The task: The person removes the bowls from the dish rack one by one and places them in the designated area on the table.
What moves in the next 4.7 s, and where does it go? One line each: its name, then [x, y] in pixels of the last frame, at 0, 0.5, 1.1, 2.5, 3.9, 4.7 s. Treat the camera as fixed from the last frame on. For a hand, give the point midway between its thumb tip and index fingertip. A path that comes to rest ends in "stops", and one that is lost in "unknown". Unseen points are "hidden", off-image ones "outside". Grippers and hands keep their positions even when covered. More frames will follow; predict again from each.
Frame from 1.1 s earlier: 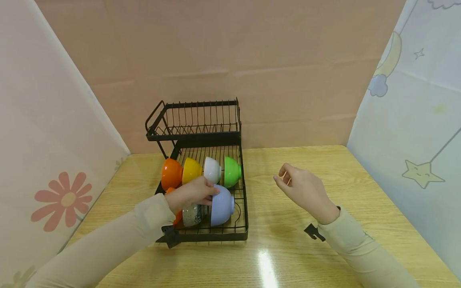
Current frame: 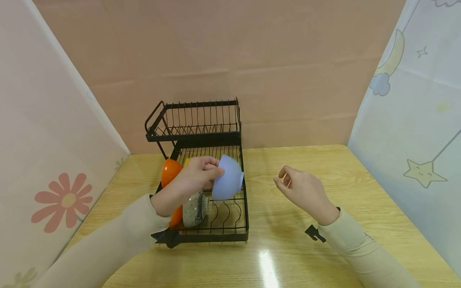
light blue plastic bowl: [228, 178] [244, 149] [251, 169] stops
left hand: [226, 170] [245, 174] [248, 192] [249, 190] [248, 188] [250, 192]
right hand: [283, 183] [282, 183] [284, 183] [270, 177] [261, 193] [265, 193]

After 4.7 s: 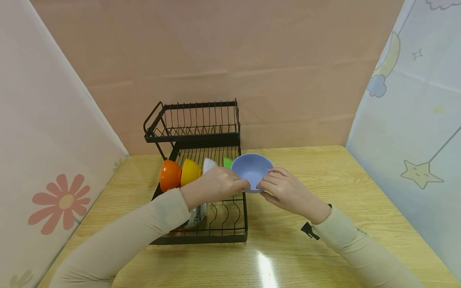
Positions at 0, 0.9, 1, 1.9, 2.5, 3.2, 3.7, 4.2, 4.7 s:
light blue plastic bowl: [252, 172] [252, 175] [251, 175] [253, 176] [254, 175] [273, 154] [275, 145] [276, 155] [273, 158]
left hand: [249, 192] [250, 195] [250, 194] [230, 174] [233, 206] [235, 208] stops
right hand: [264, 194] [264, 196] [263, 196] [265, 196] [267, 195] [284, 171] [284, 155] [284, 163] [280, 165]

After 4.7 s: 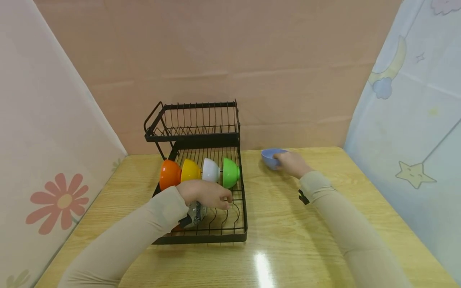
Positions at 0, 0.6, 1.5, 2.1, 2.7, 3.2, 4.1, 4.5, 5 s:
left hand: [234, 209] [234, 208] [233, 208] [235, 208] [234, 208] [234, 208] [211, 174] [192, 189] [194, 192]
right hand: [279, 165] [277, 170] [273, 162] [264, 184] [267, 202] stops

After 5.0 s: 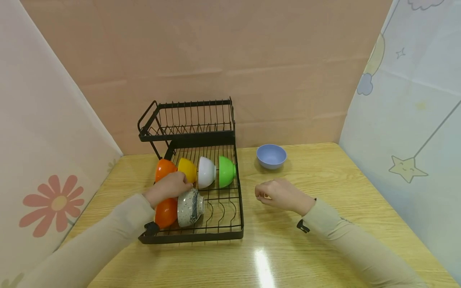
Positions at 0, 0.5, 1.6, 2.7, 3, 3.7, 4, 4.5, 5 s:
speckled gray ceramic bowl: [189, 208] [189, 207] [192, 207] [228, 176] [229, 173] stops
left hand: [190, 191] [192, 188] [193, 189] [230, 183] [230, 189] stops
right hand: [263, 201] [261, 202] [262, 201] [263, 201] [264, 201] [263, 199] [262, 184] [250, 177] [245, 189]

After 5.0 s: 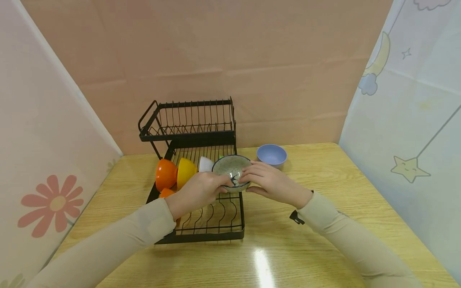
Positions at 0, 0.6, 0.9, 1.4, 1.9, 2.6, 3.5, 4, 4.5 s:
speckled gray ceramic bowl: [233, 173] [236, 172] [239, 171] [248, 168] [248, 168] [249, 167] [261, 151] [268, 146] [271, 146]
left hand: [232, 191] [235, 192] [237, 188] [218, 175] unknown
right hand: [246, 190] [250, 190] [252, 189] [261, 185] [262, 185] [262, 184] [273, 165] [274, 158] [275, 157]

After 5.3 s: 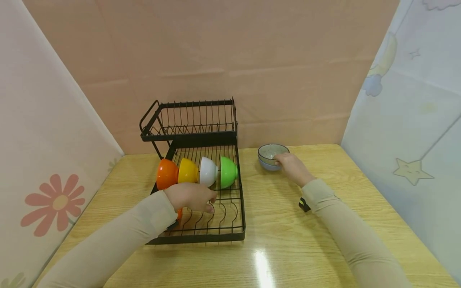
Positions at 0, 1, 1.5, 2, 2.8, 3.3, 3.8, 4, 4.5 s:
left hand: [216, 212] [216, 212] [216, 212] [216, 212] [216, 213] [206, 183] [171, 184] [166, 189] [167, 197]
right hand: [278, 163] [279, 166] [277, 159] [273, 177] [275, 197] [273, 198] unknown

